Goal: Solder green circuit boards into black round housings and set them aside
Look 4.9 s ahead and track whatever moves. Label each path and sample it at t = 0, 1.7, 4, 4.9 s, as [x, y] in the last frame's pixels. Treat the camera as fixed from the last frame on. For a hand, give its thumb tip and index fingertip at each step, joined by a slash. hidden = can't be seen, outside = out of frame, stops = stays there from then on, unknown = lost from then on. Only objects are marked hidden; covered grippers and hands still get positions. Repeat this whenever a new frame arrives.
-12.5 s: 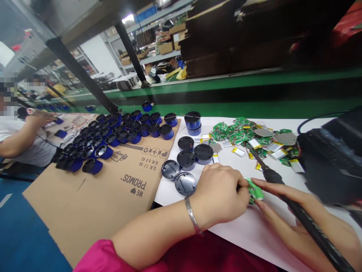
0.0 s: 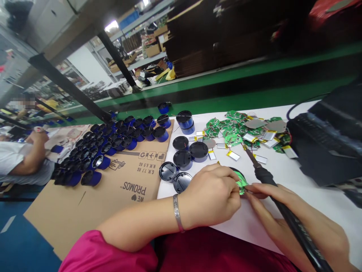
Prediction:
black soldering iron: [280, 202] hidden [285, 198] [281, 186]
green circuit board with battery: [241, 182] [243, 181] [241, 184] [218, 96]
left hand: [236, 190]/[237, 197] [226, 185]/[228, 191] [241, 206]/[241, 167] [222, 97]/[216, 92]

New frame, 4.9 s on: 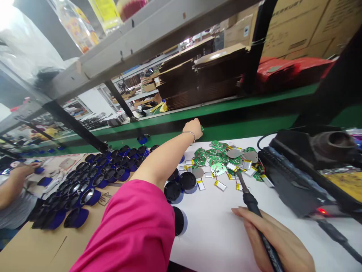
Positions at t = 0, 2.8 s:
black soldering iron: [258, 221] [230, 164]
green circuit board with battery: [202, 128] [169, 141]
black and blue round housing: [176, 221] [215, 223]
left hand: [204, 130]/[200, 126] [228, 247]/[216, 208]
right hand: [247, 222]/[239, 207] [212, 155]/[213, 154]

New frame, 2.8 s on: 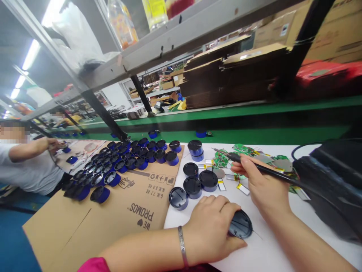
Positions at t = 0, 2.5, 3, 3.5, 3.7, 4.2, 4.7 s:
black soldering iron: [260, 168] hidden [282, 243] [275, 247] [276, 244] [277, 243] [290, 240]
green circuit board with battery: hidden [268, 191] [243, 214] [243, 224] [243, 224] [244, 224] [246, 225]
left hand: [251, 251]/[239, 210] [255, 201]/[252, 192] [237, 221]/[240, 222] [240, 217]/[241, 217] [241, 218]/[242, 217] [242, 218]/[242, 216] [247, 224]/[248, 223]

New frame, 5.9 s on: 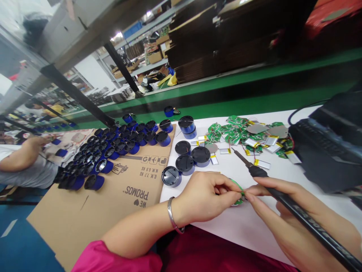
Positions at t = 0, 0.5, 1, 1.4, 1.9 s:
black soldering iron: [281, 196] [283, 199] [290, 199] [282, 201] [284, 198]
left hand: [243, 197]/[244, 198] [241, 194]/[242, 195] [238, 191]/[242, 197] [238, 194]/[243, 202] [239, 194]/[244, 201]
right hand: [253, 193]/[257, 179] [252, 194]/[257, 179] [261, 197]/[263, 179] [256, 197]/[255, 181] [255, 196]/[256, 178]

